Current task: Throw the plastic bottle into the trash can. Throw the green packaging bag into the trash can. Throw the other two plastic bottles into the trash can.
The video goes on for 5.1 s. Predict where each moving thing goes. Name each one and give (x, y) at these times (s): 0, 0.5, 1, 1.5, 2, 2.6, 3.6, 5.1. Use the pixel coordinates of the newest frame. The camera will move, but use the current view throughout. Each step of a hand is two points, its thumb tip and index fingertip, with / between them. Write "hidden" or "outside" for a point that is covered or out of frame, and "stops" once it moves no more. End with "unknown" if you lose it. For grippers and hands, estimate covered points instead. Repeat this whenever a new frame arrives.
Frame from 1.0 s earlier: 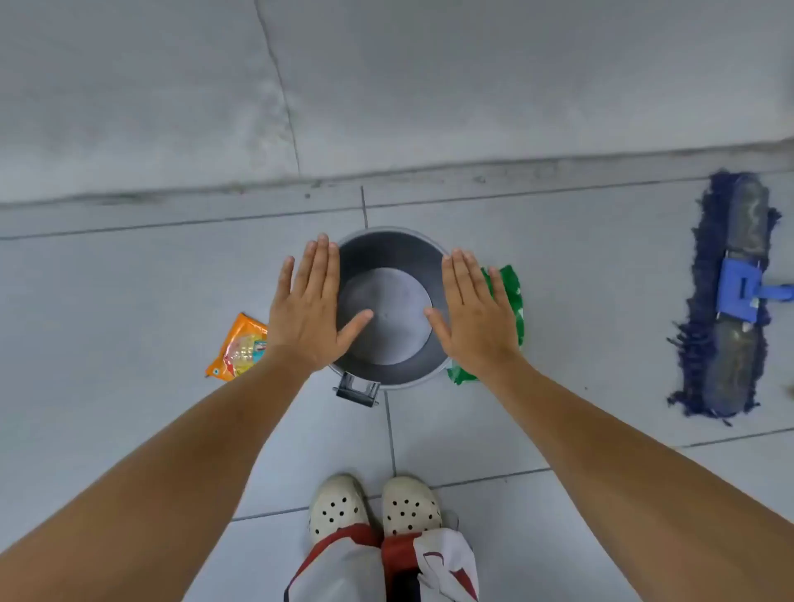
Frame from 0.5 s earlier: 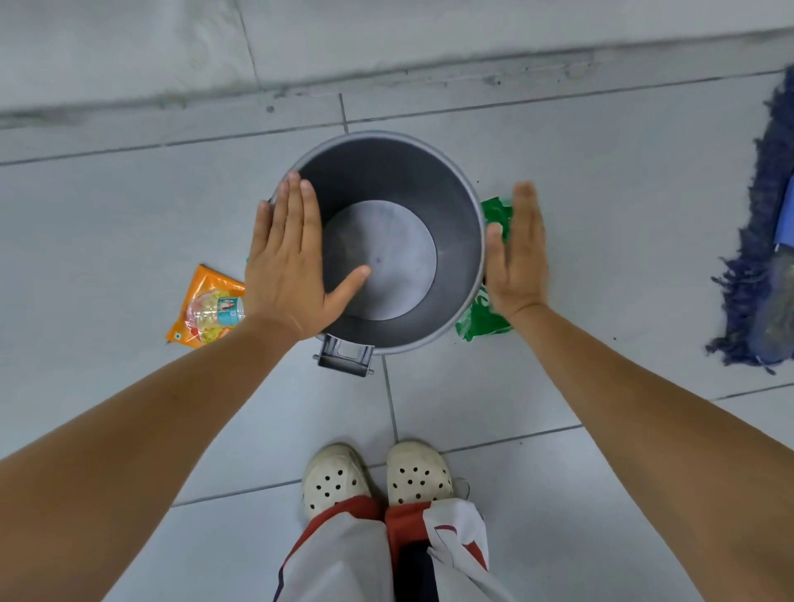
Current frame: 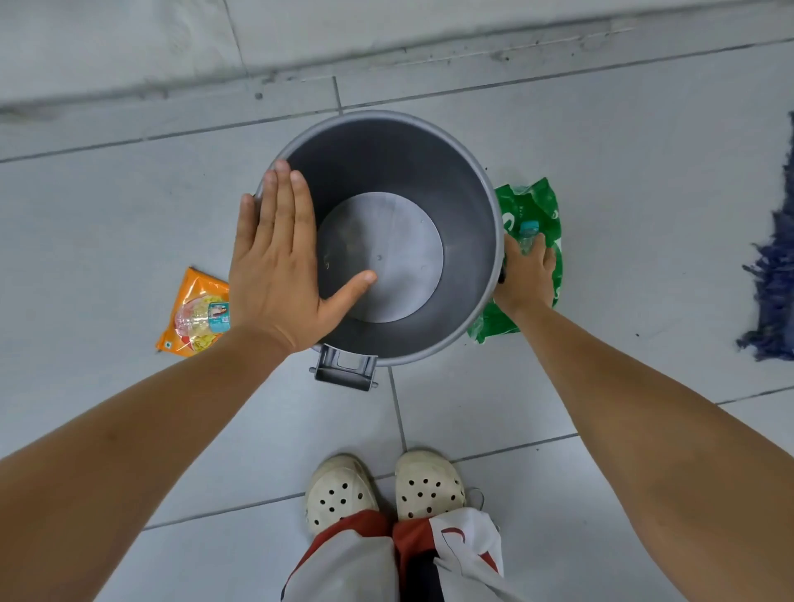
clear plastic bottle with teal label: (528, 241) (567, 214) (395, 243) (395, 243) (395, 243) (395, 243) hidden hidden
green Sprite packaging bag: (533, 254) (533, 254) (533, 254) (533, 254) (531, 253) (624, 115) (362, 249) (362, 249)
clear plastic bottle with teal label: (211, 318) (211, 318) (211, 318) (211, 318) (211, 318) (211, 318) hidden (209, 253)
left hand: (369, 261)/(297, 172) (375, 268)/(295, 173) (375, 270)/(296, 176) (377, 271)/(299, 178) (377, 271)/(298, 177) (380, 278)/(297, 175) (380, 282)/(284, 180) (225, 244)/(184, 241)
right hand: (501, 273)/(507, 233) (555, 219)/(604, 158) (490, 176)/(551, 112) (462, 289)/(486, 232) (473, 285)/(468, 251) (610, 246)/(592, 191) (408, 247)/(431, 171) (409, 232)/(437, 162)

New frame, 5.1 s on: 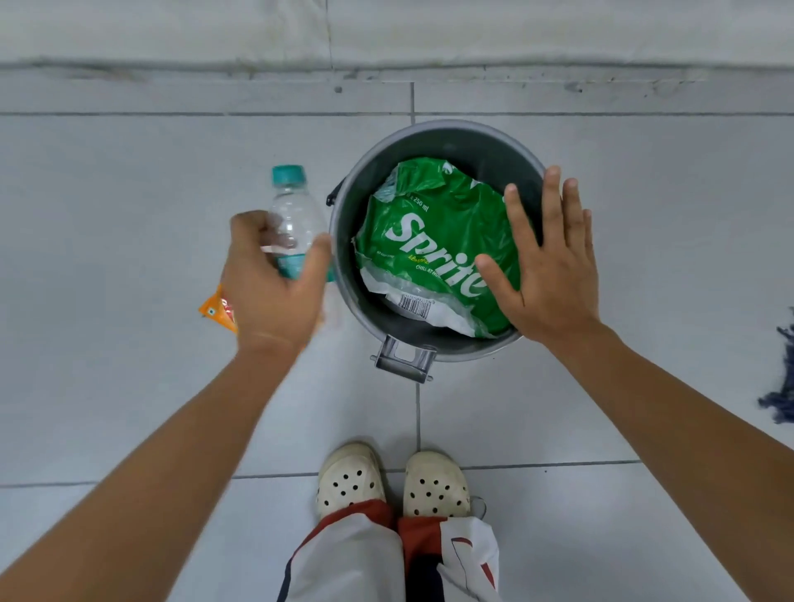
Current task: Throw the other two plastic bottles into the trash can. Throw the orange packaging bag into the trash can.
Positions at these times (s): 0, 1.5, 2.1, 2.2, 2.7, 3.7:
clear plastic bottle with teal label: (295, 236) (405, 243) (405, 243) (405, 243) (405, 243) hidden
clear plastic bottle with teal label: hidden (300, 185) (429, 258) (431, 264) (431, 264) hidden
orange snack packaging bag: (223, 308) (223, 308) (223, 308) (223, 308) (260, 296) (428, 239)
left hand: (320, 231)/(278, 222) (304, 205)/(282, 186) (410, 276)/(348, 240) (363, 267)/(304, 240) (321, 315)/(266, 279) (455, 293)/(453, 234)
right hand: (483, 247)/(517, 185) (483, 252)/(520, 187) (482, 254)/(516, 187) (483, 254)/(516, 188) (485, 254)/(518, 185) (546, 232)/(551, 183)

